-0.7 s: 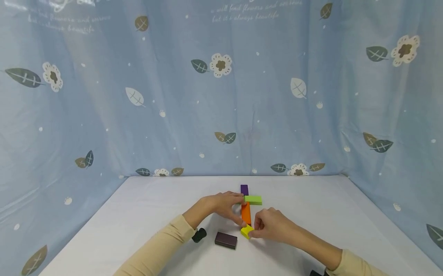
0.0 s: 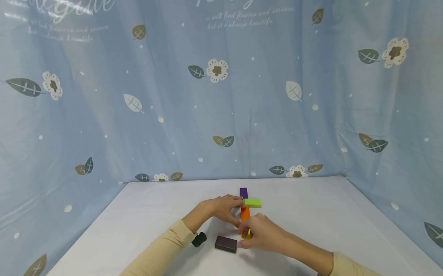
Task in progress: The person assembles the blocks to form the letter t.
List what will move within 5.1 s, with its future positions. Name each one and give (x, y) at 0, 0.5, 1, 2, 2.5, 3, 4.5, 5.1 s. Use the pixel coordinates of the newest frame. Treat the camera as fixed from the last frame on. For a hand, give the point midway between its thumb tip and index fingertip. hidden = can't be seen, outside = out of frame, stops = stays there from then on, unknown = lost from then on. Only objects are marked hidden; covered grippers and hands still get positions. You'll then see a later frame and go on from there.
dark brown rectangular block: (226, 245) (226, 245) (225, 244) (225, 243) (227, 245) (229, 247) (241, 233) (250, 227)
right hand: (237, 244) (231, 250) (230, 251) (229, 251) (231, 250) (233, 252) (248, 239) (257, 231)

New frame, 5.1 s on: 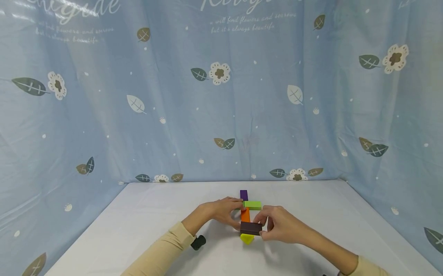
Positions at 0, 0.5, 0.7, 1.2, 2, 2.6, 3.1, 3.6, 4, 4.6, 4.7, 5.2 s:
dark brown rectangular block: (251, 228) (255, 226) (256, 224) (260, 223) (263, 228) (265, 229) (265, 231) (264, 234) stops
right hand: (258, 233) (261, 231) (263, 228) (266, 227) (270, 231) (271, 233) (271, 234) (270, 235) stops

